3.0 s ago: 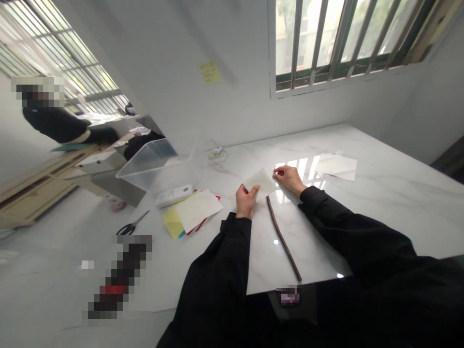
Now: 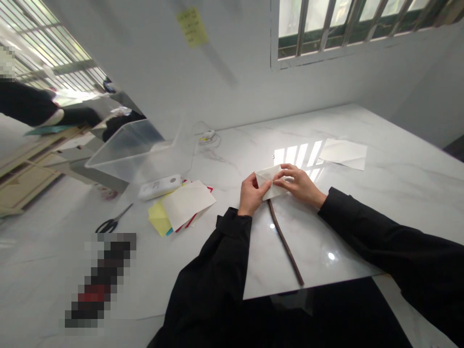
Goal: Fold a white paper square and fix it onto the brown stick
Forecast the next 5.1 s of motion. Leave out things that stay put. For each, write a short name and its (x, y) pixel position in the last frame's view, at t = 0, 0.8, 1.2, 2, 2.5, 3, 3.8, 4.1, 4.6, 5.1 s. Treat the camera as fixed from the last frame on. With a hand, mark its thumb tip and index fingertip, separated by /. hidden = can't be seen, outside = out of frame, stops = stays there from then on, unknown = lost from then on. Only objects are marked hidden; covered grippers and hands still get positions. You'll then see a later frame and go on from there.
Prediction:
folded white paper square: (270, 182) (269, 178) (271, 179) (271, 177) (272, 178) (277, 179) (287, 180) (287, 181) (285, 182) (289, 181)
brown stick: (283, 242) (283, 242) (283, 242) (283, 242) (283, 242) (283, 242) (265, 194) (260, 213) stops
left hand: (275, 180)/(270, 176) (275, 180)/(270, 174) (275, 177)/(271, 172) (277, 178)/(270, 172) (275, 179)/(269, 173) (258, 171)/(262, 174) (274, 184)/(272, 175) (278, 180)/(279, 177) (276, 179)/(280, 178) (282, 182)/(282, 178)
right hand: (274, 181)/(274, 182) (273, 180)/(275, 181) (273, 178)/(275, 178) (273, 178)/(277, 157) (273, 179)/(274, 166) (278, 181)/(274, 175) (291, 180)/(285, 178) (288, 181)/(287, 182) stops

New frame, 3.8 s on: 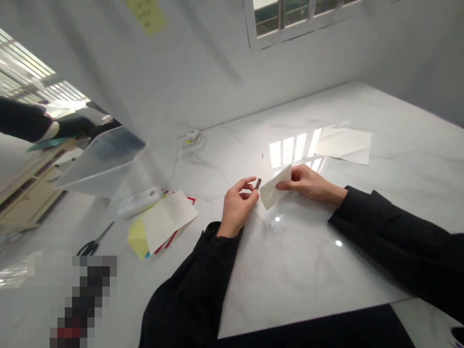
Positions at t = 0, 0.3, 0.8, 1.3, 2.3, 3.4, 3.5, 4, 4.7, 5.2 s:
folded white paper square: (275, 188) (273, 189) (271, 190) (276, 190) (275, 190) (276, 191) (276, 191) (271, 190) (277, 181) (286, 171)
brown stick: (250, 206) (245, 230) (242, 234) (244, 233) (243, 239) (243, 236) (243, 236) (242, 239) (243, 230) (248, 234)
left hand: (261, 192)/(259, 180) (264, 189)/(266, 183) (261, 188)/(267, 185) (267, 192)/(269, 185) (268, 194)/(272, 187) (264, 193)/(270, 187) (264, 194)/(269, 187) (266, 192)/(271, 187) (264, 191)/(266, 180) (272, 197)/(272, 185)
right hand: (278, 188)/(272, 185) (275, 190)/(275, 189) (274, 190)/(275, 190) (274, 188)/(276, 189) (275, 188)/(277, 189) (276, 188)/(276, 191) (276, 188)/(277, 191) (273, 191)/(272, 190) (279, 179)/(276, 172) (287, 173)/(288, 162)

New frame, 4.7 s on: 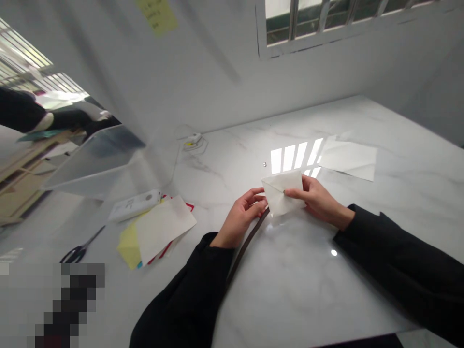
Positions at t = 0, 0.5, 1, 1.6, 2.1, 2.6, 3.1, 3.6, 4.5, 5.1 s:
folded white paper square: (283, 192) (291, 183) (291, 183) (277, 178) (278, 180) (279, 177) (273, 175) (265, 169) (251, 167) (251, 167)
brown stick: (245, 244) (250, 236) (248, 241) (239, 236) (251, 247) (244, 242) (248, 242) (253, 240) (257, 237) (258, 240)
small metal thumbtack: (284, 191) hidden hidden hidden hidden hidden (276, 174) (267, 169) (254, 166) (253, 166)
left hand: (269, 202)/(270, 191) (277, 210)/(277, 197) (276, 211)/(275, 194) (261, 205)/(266, 184) (267, 211)/(269, 189) (264, 207)/(266, 188) (264, 207)/(266, 191) (259, 201)/(258, 187) (255, 199)/(251, 184) (255, 201)/(253, 186)
right hand: (285, 192)/(281, 183) (293, 185)/(294, 173) (293, 185)/(295, 174) (280, 180)/(278, 168) (282, 181)/(279, 169) (282, 179)/(281, 167) (280, 177)/(280, 166) (275, 172)/(279, 160) (280, 182)/(272, 170) (278, 184)/(272, 178)

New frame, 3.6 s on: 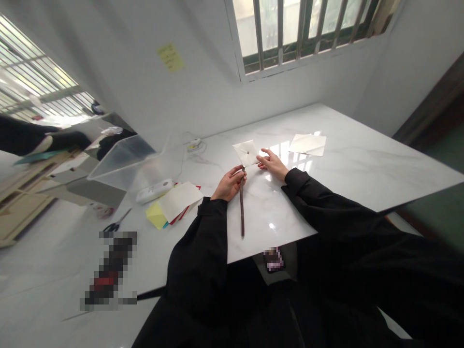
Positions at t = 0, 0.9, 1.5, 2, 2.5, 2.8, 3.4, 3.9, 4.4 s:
folded white paper square: (246, 153) (237, 152) (237, 152) (235, 152) (236, 153) (236, 152) (238, 154) (226, 155) (232, 155)
brown stick: (242, 203) (245, 201) (246, 202) (248, 200) (249, 201) (251, 202) (251, 202) (257, 193) (260, 196)
small metal thumbtack: (248, 153) (239, 151) (238, 151) (236, 152) (237, 153) (237, 152) (238, 154) (227, 155) (233, 155)
right hand: (255, 157)/(259, 150) (259, 163)/(254, 158) (258, 166)/(254, 163) (259, 168)/(254, 171) (272, 150)/(260, 151) (271, 149)/(268, 170) (271, 150)/(261, 150) (262, 158)/(259, 178) (260, 156)/(253, 168)

